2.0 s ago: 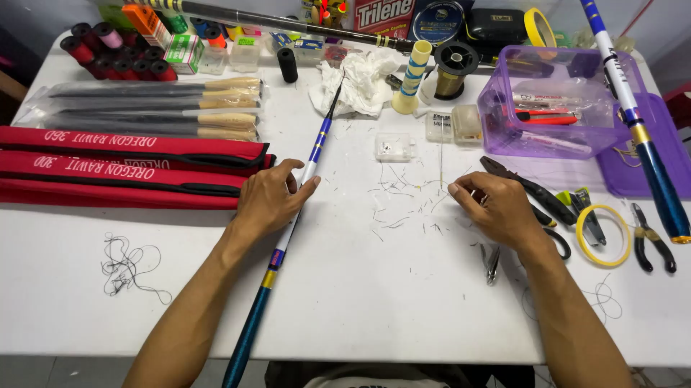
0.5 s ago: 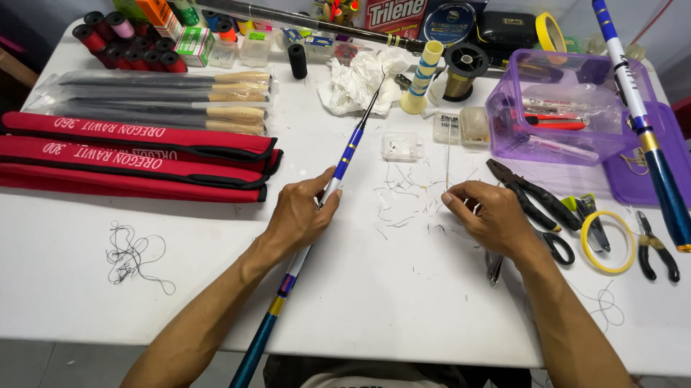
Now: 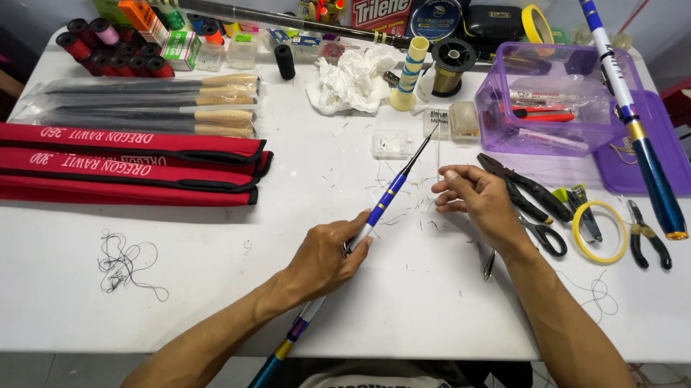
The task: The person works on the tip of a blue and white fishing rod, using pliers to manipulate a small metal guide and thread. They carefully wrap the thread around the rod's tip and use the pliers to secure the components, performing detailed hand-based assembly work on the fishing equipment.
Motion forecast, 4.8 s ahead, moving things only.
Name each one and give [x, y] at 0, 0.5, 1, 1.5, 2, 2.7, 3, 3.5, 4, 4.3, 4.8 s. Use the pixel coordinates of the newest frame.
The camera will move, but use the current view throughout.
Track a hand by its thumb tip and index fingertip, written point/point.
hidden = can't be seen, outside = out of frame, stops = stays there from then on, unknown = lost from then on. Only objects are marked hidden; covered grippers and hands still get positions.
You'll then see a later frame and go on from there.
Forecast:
blue and white telescopic fishing rod: [327, 282] [336, 306] [335, 319] [338, 318] [339, 336] [324, 348] [324, 350] [324, 349] [312, 355] [299, 362] [286, 374]
left hand: [366, 240]/[370, 215] [380, 264]/[385, 239] [384, 266]/[389, 237] [385, 261]/[388, 243] [386, 273]/[386, 267] [373, 279]/[379, 275] [373, 280]/[378, 278] [377, 278]/[372, 289] [371, 285]/[356, 297] [365, 290]/[347, 304] [348, 304]/[320, 317]
right hand: [447, 174]/[440, 171] [455, 167]/[447, 168] [446, 174]/[440, 179] [437, 181]/[432, 183] [429, 189]/[424, 192] [421, 197]/[410, 198] [422, 196]/[419, 202] [430, 194]/[427, 195] [438, 186]/[443, 167] [429, 185]/[434, 169] [416, 190]/[420, 175]

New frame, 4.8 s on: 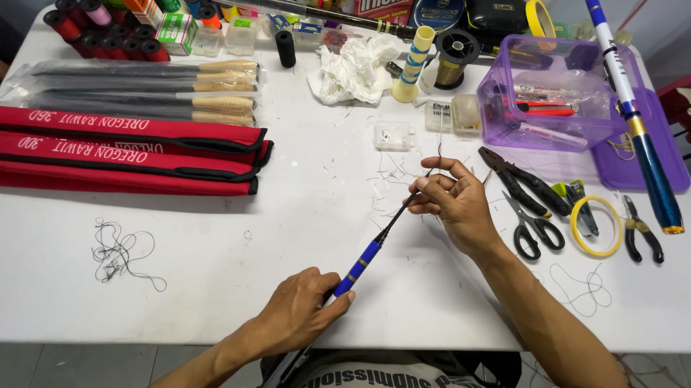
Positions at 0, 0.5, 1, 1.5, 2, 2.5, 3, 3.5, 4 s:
blue and white telescopic fishing rod: [287, 363] [284, 368] [289, 369] [306, 339] [307, 337] [292, 330] [288, 325] stops
left hand: [350, 294]/[321, 307] [344, 306]/[331, 299] [362, 292]/[358, 259] [392, 225]/[378, 213] [398, 207]/[397, 224] [373, 197]/[374, 204] [364, 193]/[366, 197] stops
right hand: [420, 181]/[423, 166] [418, 185]/[422, 172] [417, 185]/[422, 172] [414, 184]/[420, 170] [413, 179]/[417, 165] [495, 149]/[493, 149] [474, 164]/[475, 157] [566, 144]/[566, 139] [518, 311]/[522, 283]

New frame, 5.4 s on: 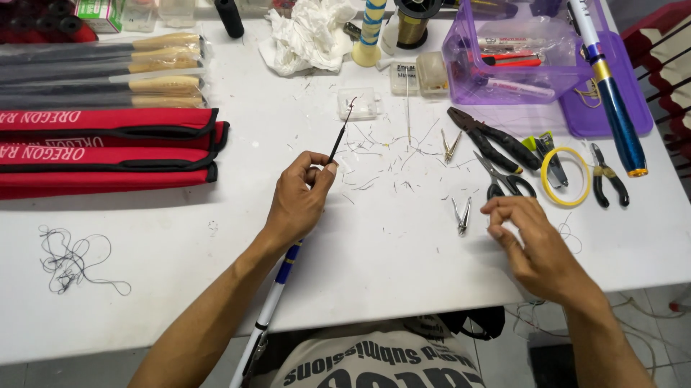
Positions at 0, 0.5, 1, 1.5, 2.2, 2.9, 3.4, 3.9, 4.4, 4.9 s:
thin black strand of thread: [565, 235] [530, 230] [520, 224] [518, 224] [517, 223] [524, 222] stops
left hand: [332, 165]/[333, 171] [338, 170]/[345, 167] [345, 178]/[351, 176] [345, 175]/[352, 171] [366, 195]/[354, 177] [357, 181]/[363, 185] stops
right hand: [497, 231]/[495, 238] [415, 149]/[407, 149] [399, 157]/[392, 106] [382, 154]/[377, 153] [364, 175]/[359, 167] [395, 167]/[394, 164] [399, 179]/[388, 171] [395, 182]/[390, 176] [388, 171]/[374, 151] [388, 175]/[383, 177]

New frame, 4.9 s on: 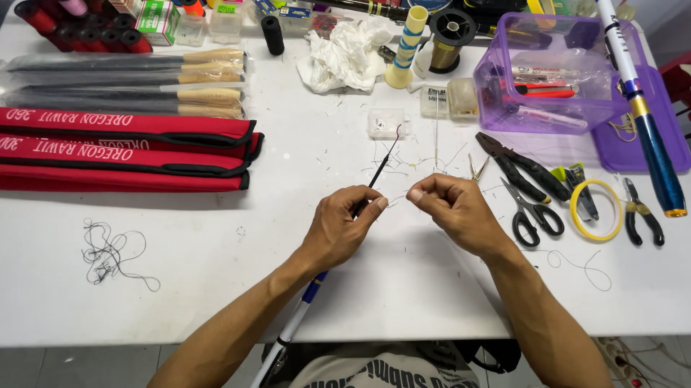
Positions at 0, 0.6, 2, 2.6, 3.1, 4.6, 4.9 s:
blue and white telescopic fishing rod: [292, 327] [295, 330] [301, 329] [303, 331] [307, 333] [304, 329] [305, 328]
thin black strand of thread: [556, 258] [549, 262] [592, 269] [592, 269] [592, 269] [554, 257] [555, 257]
left hand: [384, 199]/[386, 206] [378, 217]/[363, 204] [401, 229]/[394, 228] [410, 240]/[399, 240] [408, 236]/[413, 224] [388, 204]/[394, 211] [389, 204]/[395, 209]
right hand: [414, 196]/[409, 197] [382, 180]/[379, 178] [479, 125]/[475, 125] [522, 104]/[516, 107] [503, 110]/[497, 114] [404, 190]/[398, 187] [405, 193]/[399, 193]

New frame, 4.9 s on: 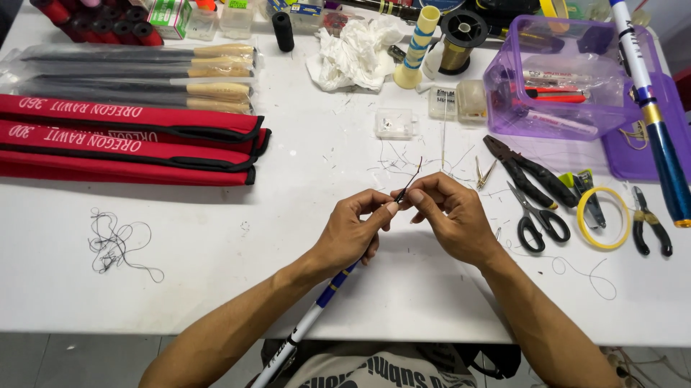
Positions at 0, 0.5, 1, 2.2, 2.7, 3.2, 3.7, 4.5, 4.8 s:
left hand: [395, 205]/[400, 210] [392, 204]/[398, 208] [391, 200]/[398, 203] [391, 212]/[391, 185] [392, 211]/[398, 190] [391, 211]/[396, 184] [389, 211]/[398, 191] stops
right hand: [411, 194]/[404, 193] [426, 185]/[422, 187] [409, 197]/[407, 199] [407, 198]/[405, 203] [405, 200]/[404, 205] [408, 200]/[407, 204] [412, 198]/[411, 204] [407, 198]/[406, 202] [405, 198]/[404, 204]

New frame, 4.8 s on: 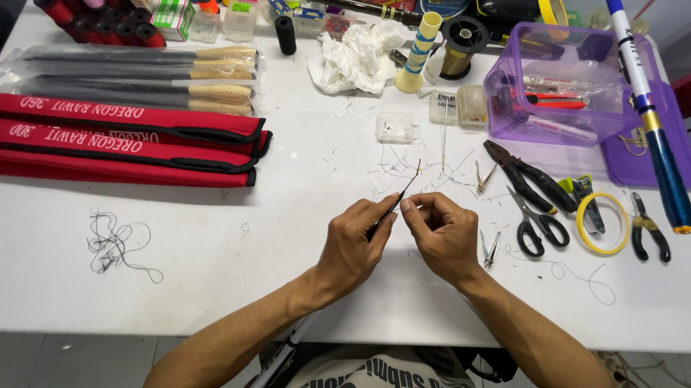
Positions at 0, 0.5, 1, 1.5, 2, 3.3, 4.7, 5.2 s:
blue and white telescopic fishing rod: [299, 330] [301, 327] [300, 326] [304, 326] [309, 318] [319, 272] [327, 236] [329, 239]
thin black strand of thread: [559, 268] [559, 269] [557, 269] [558, 270] [559, 263] [554, 233] [552, 202] [548, 201]
left hand: [391, 213]/[398, 195] [392, 209]/[397, 192] [387, 204]/[400, 197] [392, 207]/[406, 200] [397, 192]/[406, 193] [419, 140]/[413, 154] stops
right hand: [406, 202]/[405, 208] [418, 210]/[422, 175] [413, 207]/[398, 194] [408, 200]/[401, 193] [416, 186]/[412, 181] [424, 164]/[420, 163] [448, 174]/[444, 161] [444, 171]/[440, 168]

